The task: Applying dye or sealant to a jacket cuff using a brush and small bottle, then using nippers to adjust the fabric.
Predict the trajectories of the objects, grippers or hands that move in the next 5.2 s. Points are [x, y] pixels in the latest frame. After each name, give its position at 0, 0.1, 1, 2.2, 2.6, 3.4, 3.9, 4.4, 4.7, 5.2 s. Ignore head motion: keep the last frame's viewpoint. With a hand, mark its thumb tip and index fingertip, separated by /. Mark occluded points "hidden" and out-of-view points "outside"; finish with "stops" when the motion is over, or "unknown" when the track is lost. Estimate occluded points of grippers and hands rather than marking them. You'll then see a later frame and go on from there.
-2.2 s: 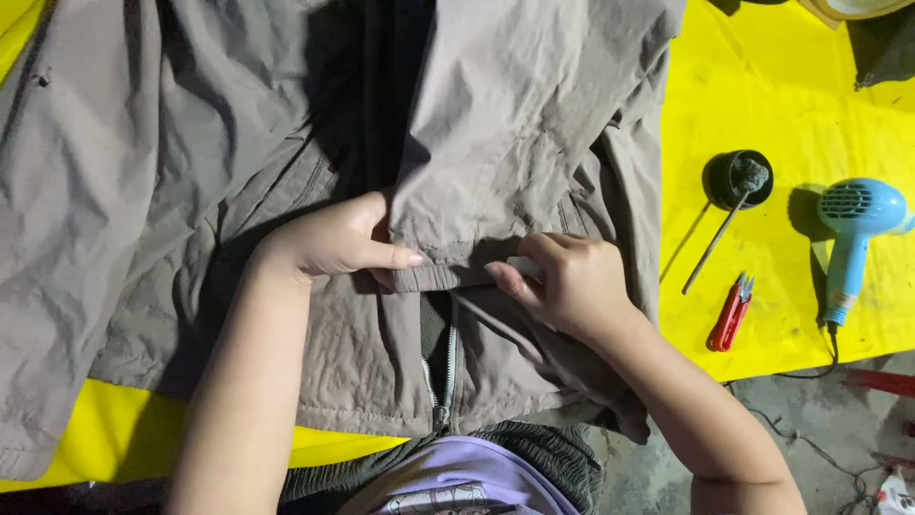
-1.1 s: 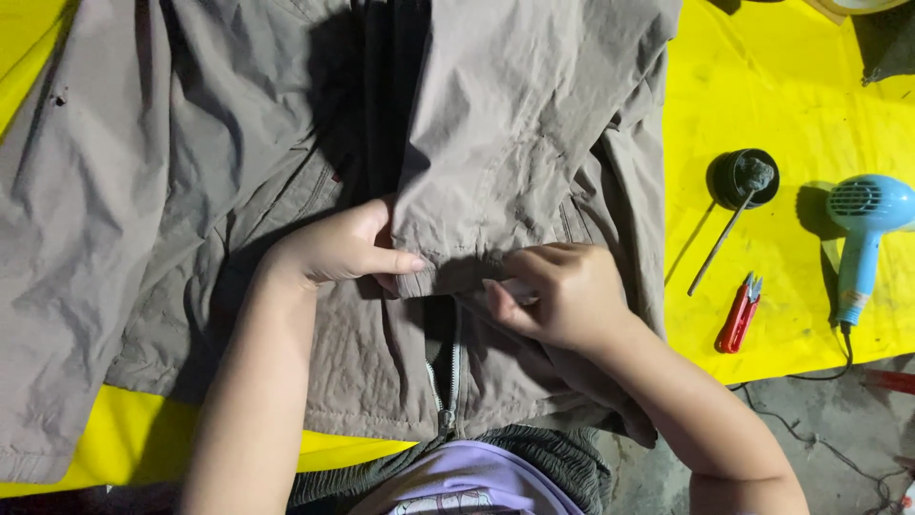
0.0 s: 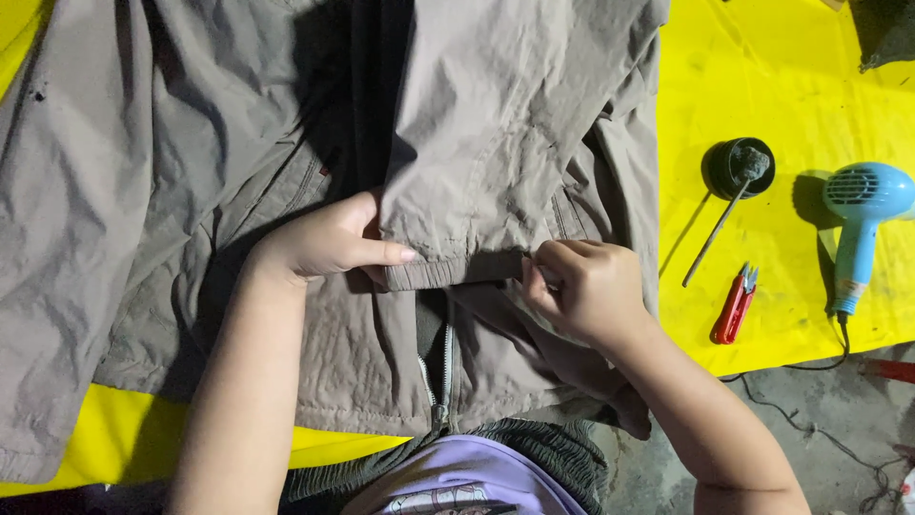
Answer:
gray-beige zippered jacket: [409, 177] [408, 178] [411, 176] [414, 169] [421, 170] [421, 163] [422, 162] [417, 162] [413, 168] [413, 173]
long-handled brush with dark fuzzy tip: [723, 219] [723, 219] [723, 219] [723, 219] [723, 219] [837, 177] [849, 168] [858, 159] [617, 268] [575, 287]
small clear bottle with white cap: hidden hidden [553, 268] [776, 224] stops
left hand: [410, 248]/[424, 198] [411, 249]/[422, 198] [415, 253]/[426, 205] [417, 253]/[427, 195] [422, 254]/[432, 206] [418, 251]/[427, 201] [418, 251]/[423, 198] [425, 252]/[425, 203] [414, 249]/[412, 220] [408, 235]/[405, 218]
right hand: [526, 272]/[543, 274] [525, 270]/[543, 269] [522, 271]/[546, 259] [768, 216]/[780, 239] [726, 283]/[707, 226] [894, 158]/[851, 191] [906, 143]/[854, 178] outside/[885, 158] [725, 309]/[647, 284] [621, 293]/[581, 288]

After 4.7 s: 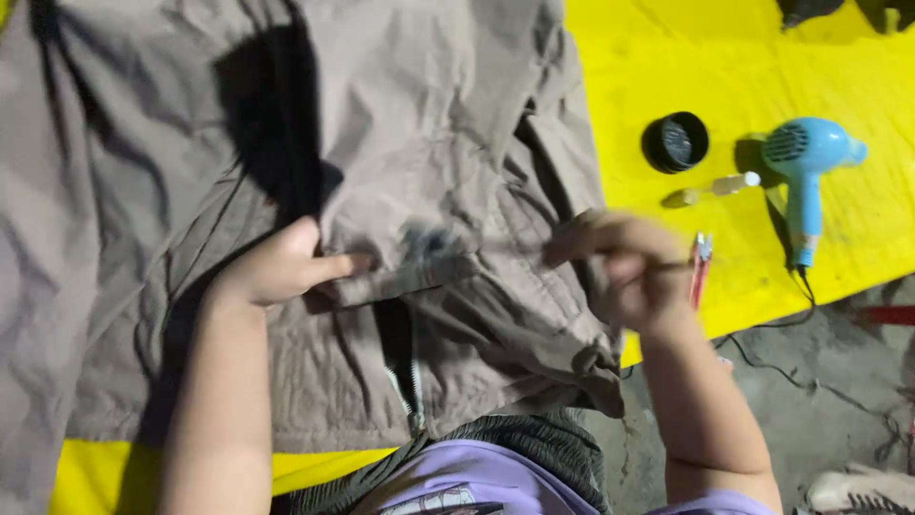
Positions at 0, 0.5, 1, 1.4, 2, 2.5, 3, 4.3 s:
long-handled brush with dark fuzzy tip: [536, 252] [502, 276] [543, 276] [446, 264] [540, 243] [517, 247] [532, 249] [698, 176]
left hand: [362, 263]/[360, 236] [357, 251]/[354, 234] [368, 263]/[346, 252] [346, 253]/[344, 235] [359, 248]/[357, 227] [355, 234]/[361, 221] [355, 234]/[344, 236] [320, 247]/[306, 200]
right hand: [612, 274]/[557, 263] [528, 274]/[503, 276] [572, 292]/[543, 280] [420, 260]/[416, 267] [503, 232]/[484, 244] [497, 240]/[483, 250] [517, 242]/[489, 254] [690, 182]/[693, 169]

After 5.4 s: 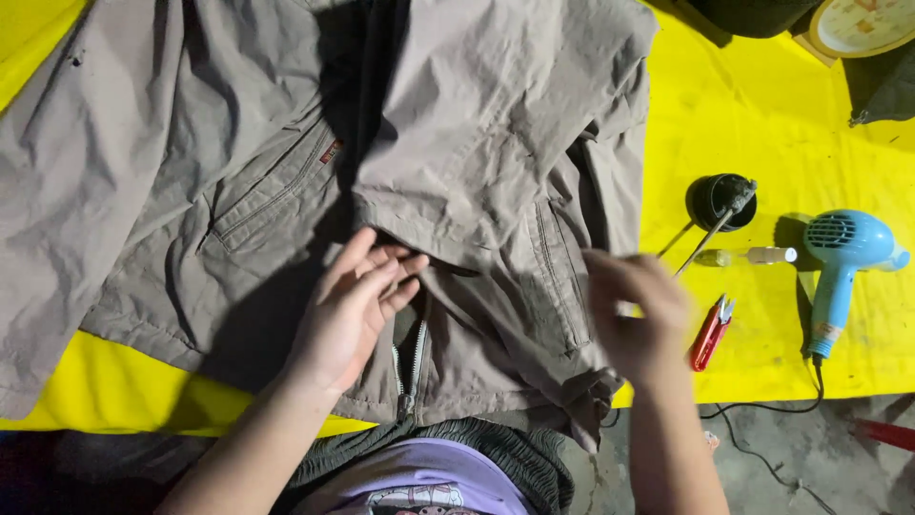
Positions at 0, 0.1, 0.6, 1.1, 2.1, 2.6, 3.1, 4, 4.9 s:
gray-beige zippered jacket: [407, 172] [406, 172] [401, 162] [387, 161] [386, 165] [382, 166] [377, 164] [394, 162] [405, 165]
long-handled brush with dark fuzzy tip: [713, 230] [713, 230] [713, 230] [713, 230] [713, 230] [713, 230] [713, 230] [713, 230] [817, 224]
left hand: [391, 266]/[392, 236] [377, 259]/[354, 213] [367, 188]/[339, 136] [340, 190]/[313, 140] [350, 193]/[333, 150] [351, 194]/[335, 155] [329, 196]/[314, 159] [353, 213]/[355, 183] [355, 220]/[362, 198]
right hand: [598, 269]/[581, 265] [474, 280]/[498, 258] [404, 215]/[429, 185] [429, 218]/[434, 202] [457, 187]/[471, 193] [458, 185]/[470, 180] [475, 183]/[485, 180] [696, 262]/[683, 253] [887, 217]/[820, 245]

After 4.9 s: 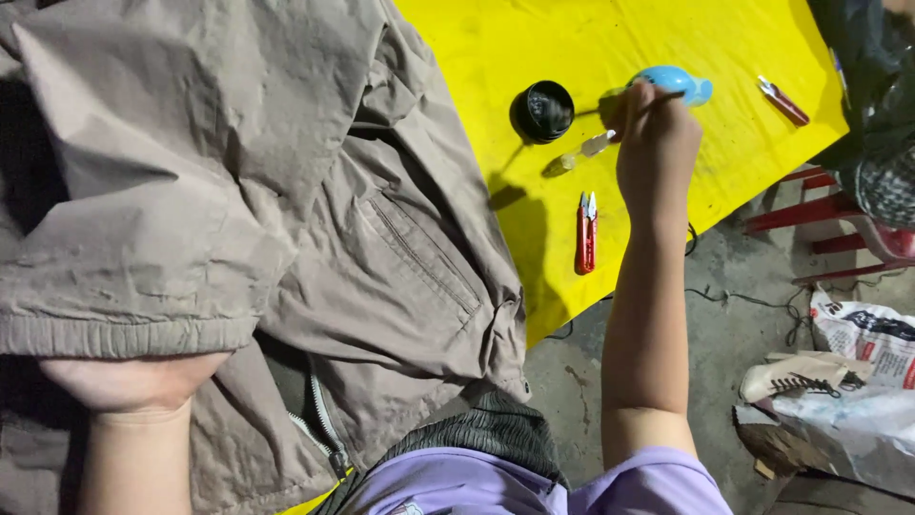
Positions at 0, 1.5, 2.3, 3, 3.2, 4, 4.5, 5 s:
gray-beige zippered jacket: [193, 236] [122, 276] [114, 282] [119, 271] [108, 272] [110, 272] [162, 247] [185, 217]
long-handled brush with dark fuzzy tip: [608, 106] [364, 305] [336, 337] [264, 320] [329, 333] [316, 325] [530, 172] [563, 160]
left hand: [171, 320]/[161, 296] [104, 282]/[90, 258] [83, 275]/[78, 252] [72, 260]/[71, 243] [62, 263]/[65, 245] [90, 263]/[101, 253] [143, 276]/[156, 279] [164, 279]/[177, 288]
right hand: [645, 81]/[611, 128] [366, 324]/[352, 330] [339, 369]/[322, 363] [285, 342]/[242, 338] [346, 351]/[325, 356] [348, 351]/[317, 339] [579, 233]/[564, 203] [561, 199]/[601, 159]

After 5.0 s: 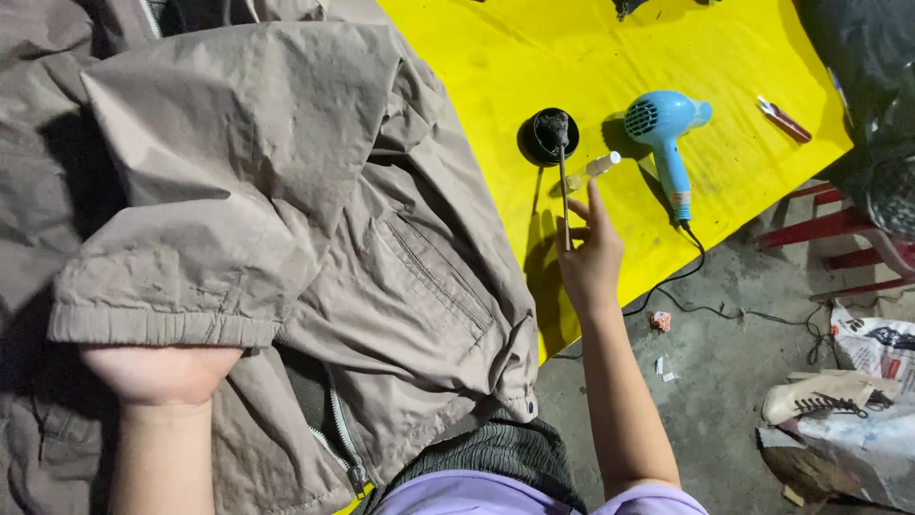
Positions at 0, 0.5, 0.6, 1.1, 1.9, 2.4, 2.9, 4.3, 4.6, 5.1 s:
gray-beige zippered jacket: [207, 243] [206, 249] [203, 252] [179, 273] [101, 324] [106, 318] [124, 321] [179, 286] [163, 295] [154, 299]
small clear bottle with white cap: [590, 170] [600, 166] [600, 161] [181, 315] [225, 339] [248, 351] [211, 464] [263, 369] [235, 362] [188, 351]
left hand: [186, 302]/[198, 310] [185, 304]/[198, 318] [186, 302]/[198, 316] [120, 285]/[144, 292] outside/[129, 338] [119, 355]/[126, 424] [219, 492]/[199, 447] [254, 348]/[225, 375] [189, 341]/[178, 379] [187, 343]/[162, 365]
right hand: [562, 221]/[598, 181] [588, 156]/[625, 144] [585, 150]/[599, 153] [101, 367]/[169, 309] [122, 406]/[161, 359] [196, 401]/[200, 364] [198, 486]/[138, 440] [294, 285]/[287, 291] [280, 277]/[268, 289] [286, 267]/[285, 277]

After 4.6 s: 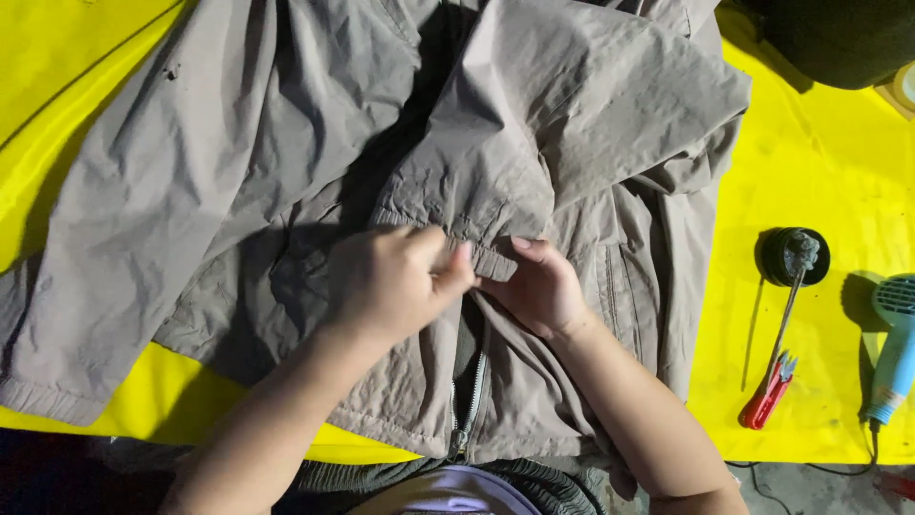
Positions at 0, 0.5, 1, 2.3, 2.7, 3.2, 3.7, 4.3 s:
gray-beige zippered jacket: [446, 200] [446, 201] [447, 192] [443, 201] [460, 198] [456, 194] [466, 195] [460, 200]
small clear bottle with white cap: [459, 286] [430, 253] [386, 225] [522, 300] [423, 255] [469, 273] [423, 249] [402, 242]
left hand: [474, 255]/[431, 276] [467, 255]/[424, 256] [425, 217]/[379, 233] [547, 290]/[506, 293] [453, 248]/[413, 261] [497, 269]/[456, 273] [453, 243]/[408, 245] [439, 237]/[384, 255]
right hand: [520, 238]/[501, 240] [534, 234]/[528, 241] [553, 207]/[541, 214] [541, 219]/[535, 212] [546, 197]/[531, 196] [544, 210]/[537, 209] [547, 209]/[540, 214] [551, 201]/[522, 195]

